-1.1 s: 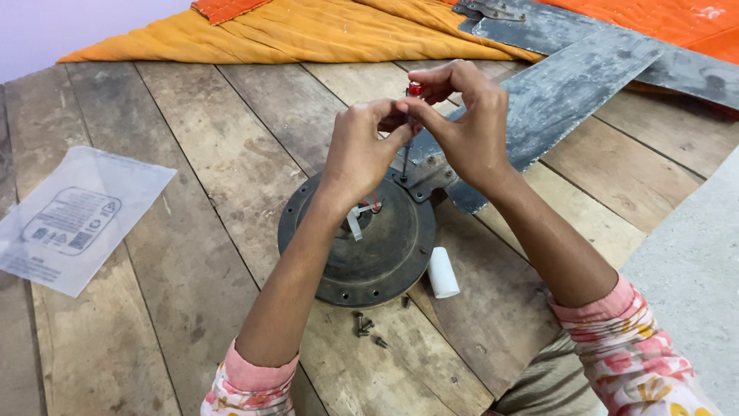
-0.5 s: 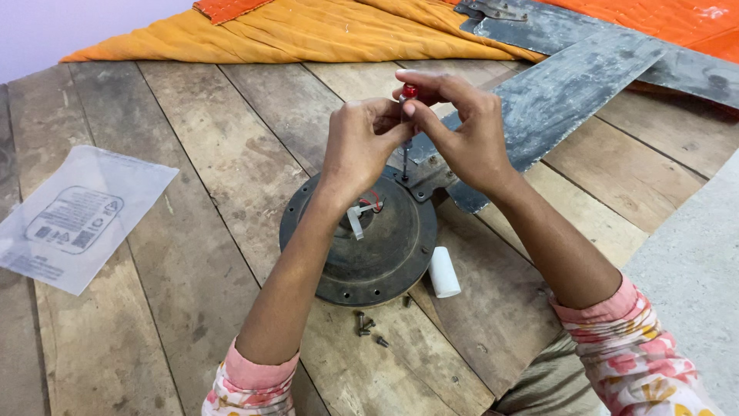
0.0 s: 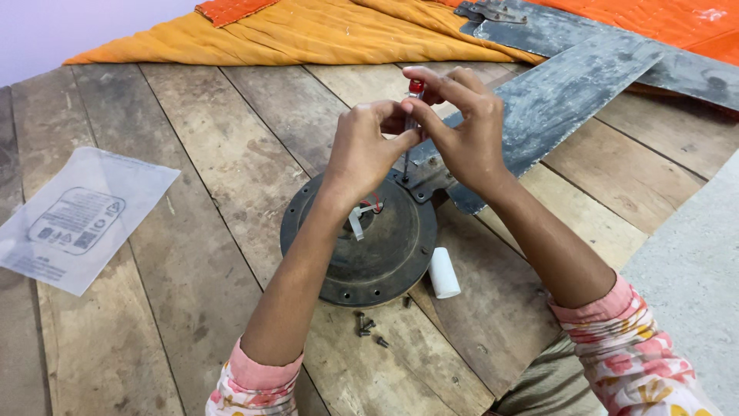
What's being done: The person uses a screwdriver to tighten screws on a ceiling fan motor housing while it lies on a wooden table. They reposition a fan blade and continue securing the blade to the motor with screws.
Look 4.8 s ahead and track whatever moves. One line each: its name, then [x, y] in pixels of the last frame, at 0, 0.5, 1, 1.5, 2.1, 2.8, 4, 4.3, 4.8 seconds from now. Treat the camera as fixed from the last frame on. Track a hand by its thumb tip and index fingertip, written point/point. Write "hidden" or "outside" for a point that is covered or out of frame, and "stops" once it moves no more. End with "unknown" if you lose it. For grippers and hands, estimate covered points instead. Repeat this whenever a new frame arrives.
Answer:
left hand: [421, 126]/[414, 116] [414, 121]/[412, 111] [424, 126]/[421, 113] [426, 129]/[416, 120] [425, 124]/[416, 114] [420, 125]/[411, 115] [414, 122]/[413, 109] [418, 116]/[413, 101] [424, 122]/[415, 110]
right hand: [407, 104]/[409, 68] [407, 104]/[410, 70] [420, 93]/[415, 79] [413, 99]/[413, 77] [414, 101]/[413, 77] [408, 110]/[413, 85] [412, 106]/[414, 79] [412, 102]/[411, 74] [415, 101]/[417, 83]

